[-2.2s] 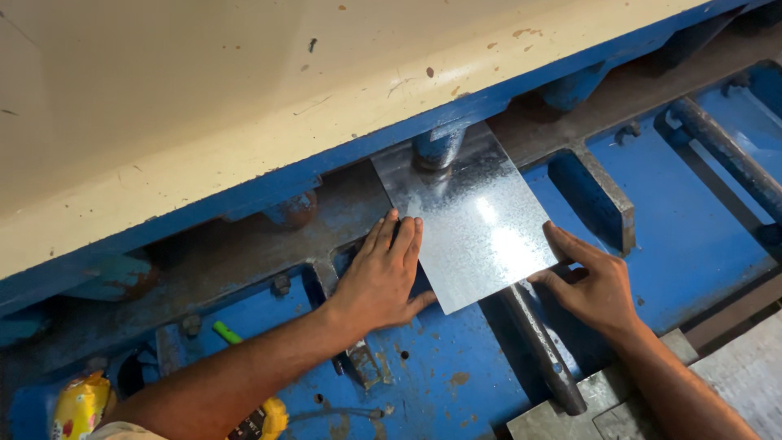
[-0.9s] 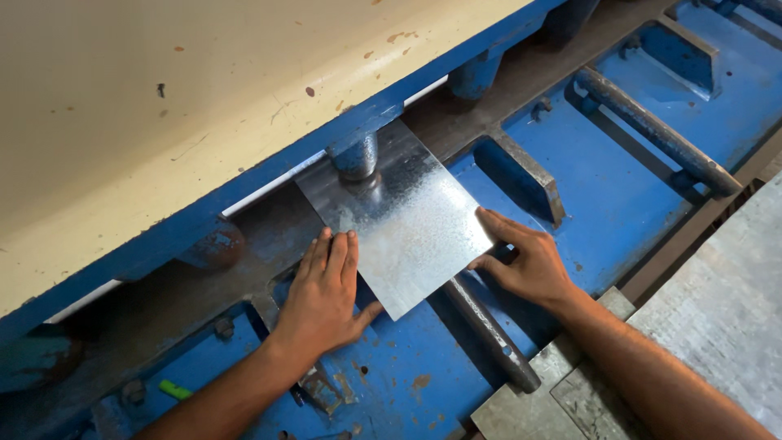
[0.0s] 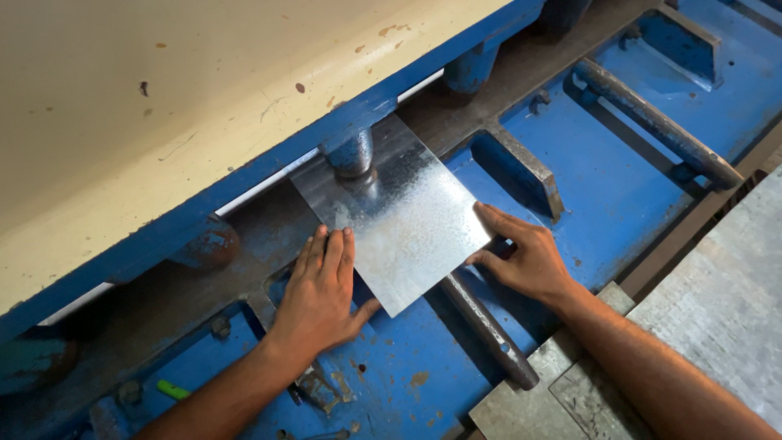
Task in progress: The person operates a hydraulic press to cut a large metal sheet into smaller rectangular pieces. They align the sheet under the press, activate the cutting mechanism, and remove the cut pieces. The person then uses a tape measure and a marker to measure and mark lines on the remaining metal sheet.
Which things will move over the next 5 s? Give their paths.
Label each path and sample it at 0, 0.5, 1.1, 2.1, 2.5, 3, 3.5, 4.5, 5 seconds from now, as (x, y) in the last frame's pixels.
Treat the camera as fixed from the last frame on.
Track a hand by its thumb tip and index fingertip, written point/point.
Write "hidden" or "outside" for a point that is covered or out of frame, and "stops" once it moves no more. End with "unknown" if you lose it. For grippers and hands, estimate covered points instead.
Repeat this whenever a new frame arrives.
small rectangular metal sheet: (391, 215) (391, 215) (391, 214) (392, 215) (389, 215) (389, 215) (390, 214) (345, 241) (343, 237)
left hand: (382, 301)/(343, 232) (378, 306)/(341, 233) (381, 302)/(343, 232) (380, 305)/(341, 232) (380, 304)/(340, 233) (382, 302)/(342, 233) (381, 306)/(343, 232) (392, 334)/(317, 303) (400, 321)/(330, 302)
right hand: (471, 261)/(478, 208) (469, 263)/(477, 209) (468, 263)/(476, 204) (471, 263)/(478, 206) (470, 263)/(477, 207) (469, 262)/(477, 205) (470, 261)/(477, 204) (477, 246)/(483, 198) (473, 248)/(477, 201)

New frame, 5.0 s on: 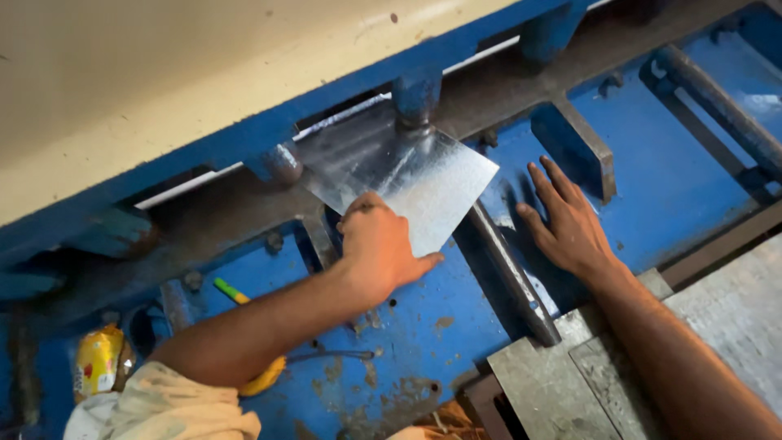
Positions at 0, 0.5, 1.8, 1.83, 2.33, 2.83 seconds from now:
left hand: (436, 262)/(375, 232) (359, 254)/(364, 253) (372, 283)/(374, 268) (373, 283)/(375, 267) (421, 298)/(417, 262) (237, 387)/(212, 349)
right hand: (521, 209)/(534, 165) (521, 211)/(534, 166) (522, 210)/(536, 166) (521, 210)/(535, 166) (508, 223)/(514, 173) outside/(345, 417)

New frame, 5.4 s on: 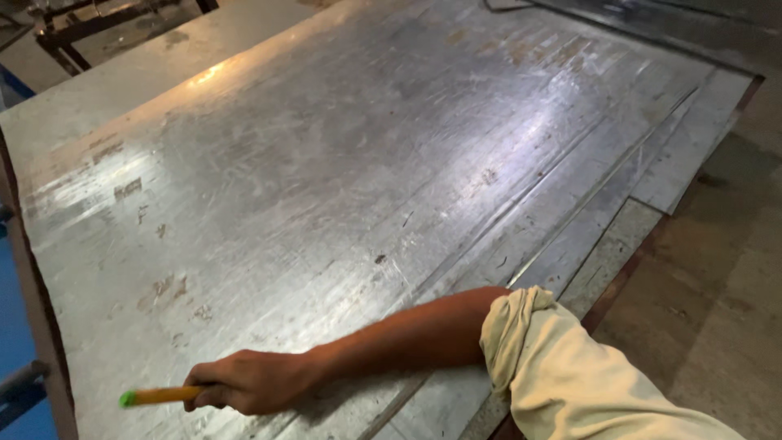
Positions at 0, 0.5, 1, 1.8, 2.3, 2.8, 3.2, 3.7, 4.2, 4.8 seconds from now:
yellow tape measure: hidden outside outside hidden hidden hidden outside (250, 387) (239, 403) outside
yellow marker with green end: (165, 395) (160, 356) (169, 356) (239, 361) (218, 301) (219, 336) (220, 321) (279, 346) (281, 317) (276, 386)
green marker cap: (127, 398) (129, 354) (147, 351) hidden hidden hidden outside (207, 374) (198, 381) (221, 422)
right hand: (201, 402)/(194, 403) (216, 347)/(211, 366) (213, 360)/(207, 361) (217, 413)/(239, 405) (197, 320)/(201, 318) (202, 355)/(199, 347) (202, 343)/(195, 336) (272, 392)/(255, 361) (279, 344)/(284, 322) (293, 424)/(285, 391)

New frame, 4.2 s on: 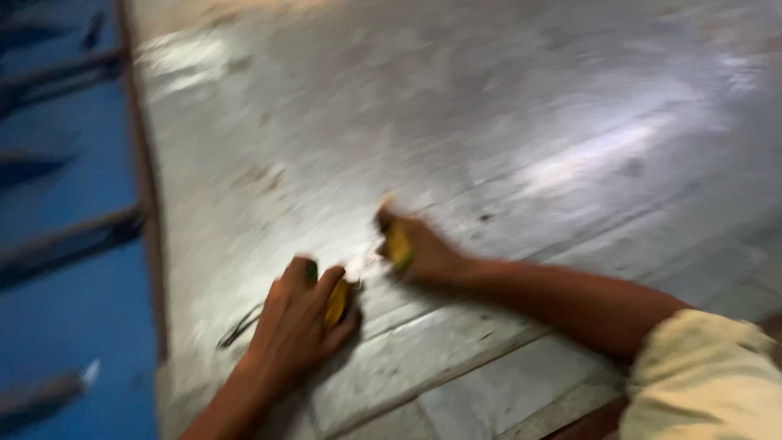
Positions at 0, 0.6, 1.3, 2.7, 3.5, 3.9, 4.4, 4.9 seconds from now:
yellow tape measure: (337, 302) (363, 344) (264, 324) (273, 323) (276, 322) (278, 323) stops
yellow marker with green end: (395, 236) (394, 289) (428, 208) (420, 266) (417, 272) (412, 273) (391, 282) (396, 281)
green marker cap: (310, 270) (341, 304) (229, 296) (240, 297) (244, 295) (246, 296) (244, 296) (250, 294)
left hand: (353, 314)/(341, 273) (377, 362)/(359, 297) (280, 325)/(274, 304) (285, 321)/(277, 303) (288, 320)/(280, 301) stops
right hand: (372, 260)/(381, 241) (376, 337)/(374, 305) (399, 227)/(402, 213) (402, 274)/(398, 262) (405, 281)/(402, 266) (402, 285)/(402, 271) (380, 291)/(384, 281) (382, 288)/(384, 280)

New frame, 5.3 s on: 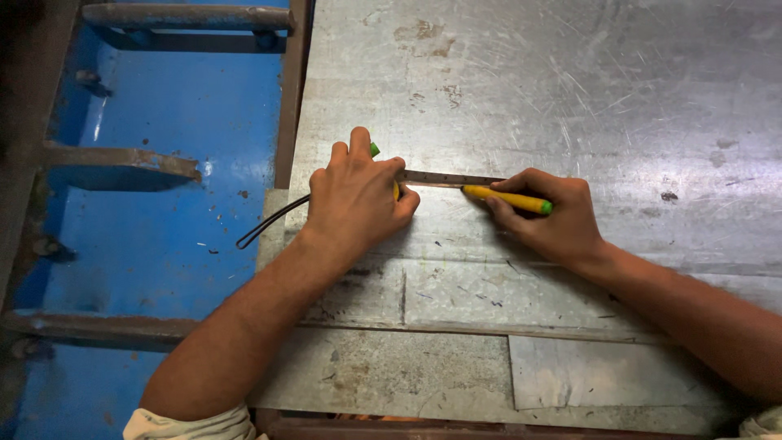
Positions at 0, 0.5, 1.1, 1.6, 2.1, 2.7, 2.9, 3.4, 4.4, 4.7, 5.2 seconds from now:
yellow tape measure: (396, 191) (398, 190) (401, 192) (398, 195) (398, 196) (364, 161) (357, 164) (242, 178) (239, 187) (242, 188) (245, 189)
yellow marker with green end: (506, 198) (487, 198) (468, 197) (458, 198) (457, 200) (490, 168) (490, 140) (480, 152) (448, 194) (434, 203) (428, 205)
green marker cap: (374, 150) (376, 151) (380, 153) (380, 156) (380, 156) (339, 119) (337, 119) (222, 139) (220, 148) (224, 149) (227, 148)
left hand: (407, 195)/(394, 178) (410, 196)/(395, 181) (413, 196)/(397, 182) (412, 204)/(399, 184) (411, 211)/(404, 178) (383, 171)/(375, 143) (372, 175)/(371, 147) (266, 188)/(269, 155) (259, 199)/(263, 166) stops
right hand: (491, 202)/(496, 190) (471, 202)/(475, 189) (454, 204)/(457, 189) (444, 201)/(446, 188) (443, 206)/(443, 197) (472, 182)/(465, 156) (470, 166)/(469, 147) (461, 180)/(461, 165) (417, 192)/(417, 184) (410, 203)/(411, 192) (401, 208)/(406, 200)

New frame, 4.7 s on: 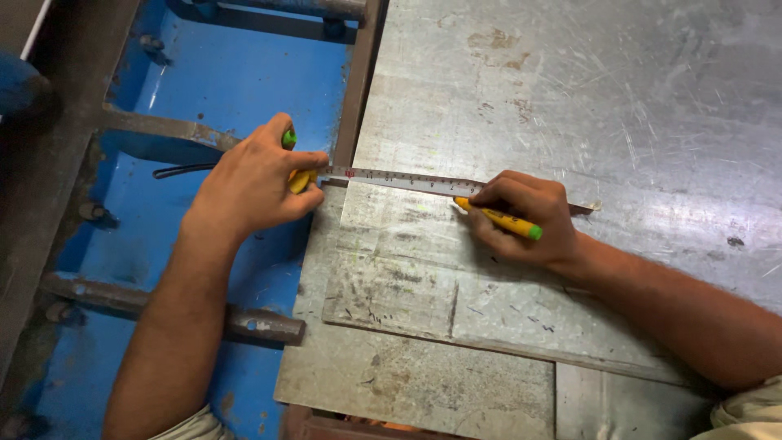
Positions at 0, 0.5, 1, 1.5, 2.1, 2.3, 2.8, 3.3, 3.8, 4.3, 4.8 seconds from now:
yellow marker with green end: (497, 216) (489, 218) (477, 220) (458, 218) (479, 200) (477, 198) (482, 205) (465, 208) (446, 211) (442, 218) (417, 204)
right hand: (472, 214)/(474, 203) (461, 218)/(466, 211) (456, 226)/(454, 206) (443, 225)/(442, 203) (465, 197)/(476, 187) (463, 197)/(475, 187) (466, 200)/(483, 200) (452, 212)/(463, 204) (438, 225)/(442, 206) (434, 229)/(437, 218) (409, 211)/(415, 201)

